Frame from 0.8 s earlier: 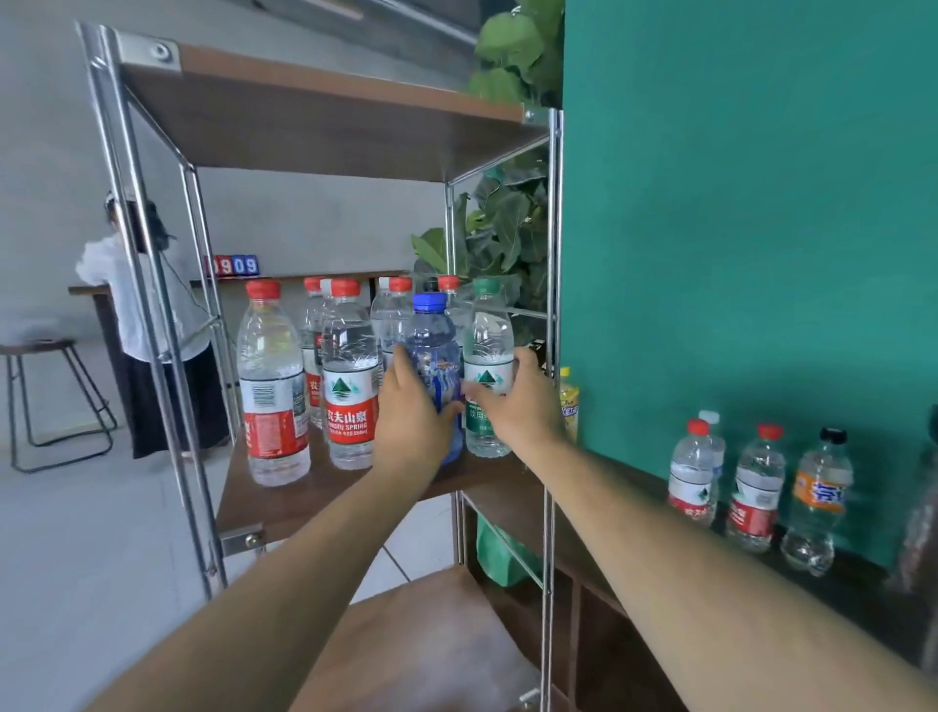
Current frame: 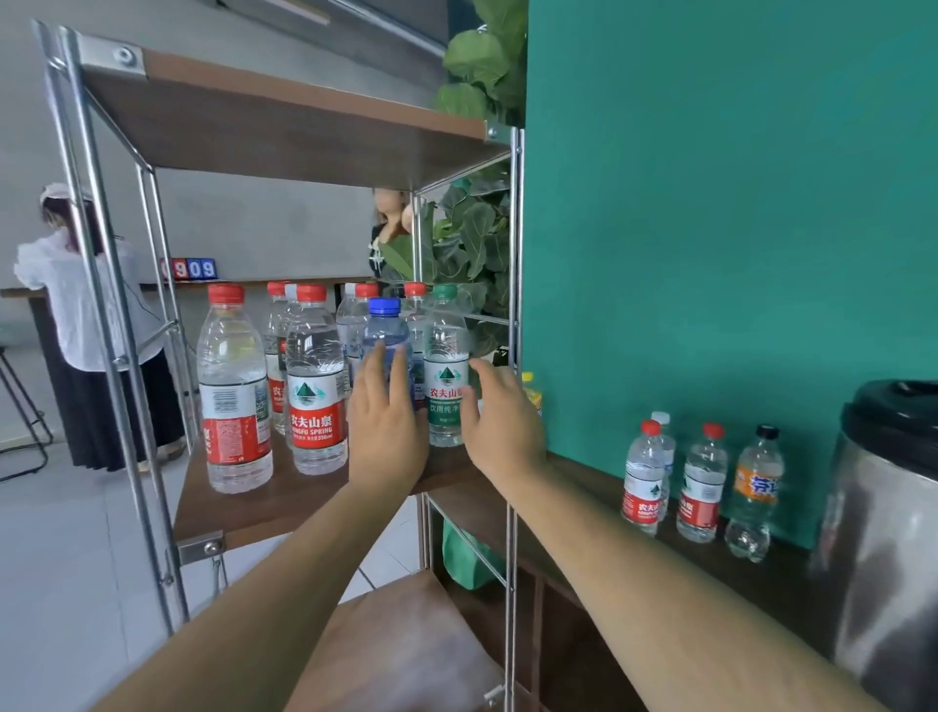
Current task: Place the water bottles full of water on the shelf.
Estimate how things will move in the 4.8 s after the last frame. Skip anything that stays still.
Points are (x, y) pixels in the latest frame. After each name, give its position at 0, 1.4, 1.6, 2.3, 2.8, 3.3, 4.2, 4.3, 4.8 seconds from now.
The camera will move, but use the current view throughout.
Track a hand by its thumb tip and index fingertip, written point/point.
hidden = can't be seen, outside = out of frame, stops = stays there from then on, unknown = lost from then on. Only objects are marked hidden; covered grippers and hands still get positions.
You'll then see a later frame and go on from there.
red-capped water bottle: (643, 479) (644, 482) (634, 501) (362, 649) (285, 683) (285, 678) (363, 607) stops
red-capped water bottle: (702, 484) (691, 481) (681, 497) (417, 640) (352, 646) (352, 651) hidden hidden hidden
left hand: (418, 416)/(396, 355) (663, 489)/(639, 468) (655, 509)/(625, 474) (391, 650)/(352, 614) (316, 679)/(260, 649) (316, 669)/(252, 638) (668, 479)/(657, 441) (677, 463)/(666, 424) (678, 472)/(651, 443)
right hand: (468, 385)/(473, 359) (688, 440)/(707, 441) (678, 454)/(692, 450) (401, 581)/(412, 542) (338, 608)/(346, 577) (340, 622)/(348, 575) (690, 471)/(715, 447) (707, 457)/(744, 438) (727, 482)/(786, 489)

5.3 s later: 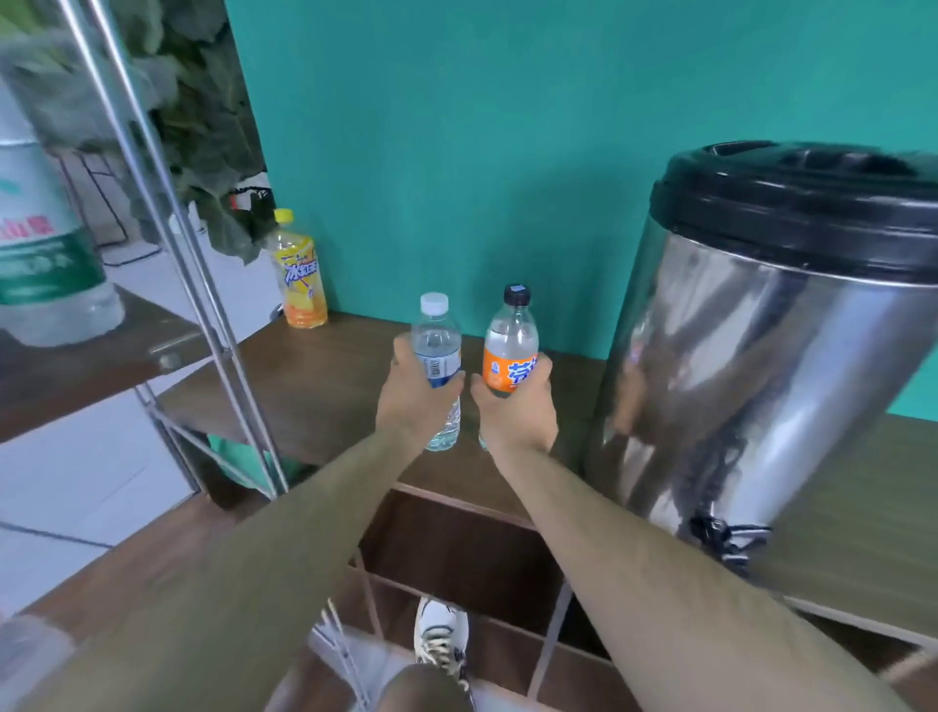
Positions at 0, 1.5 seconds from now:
white-capped clear water bottle: (437, 370) (160, 588)
black-capped bottle with orange label: (509, 364) (219, 558)
left hand: (461, 376)/(424, 349) (177, 607)/(79, 589)
right hand: (469, 373)/(516, 365) (180, 609)/(230, 527)

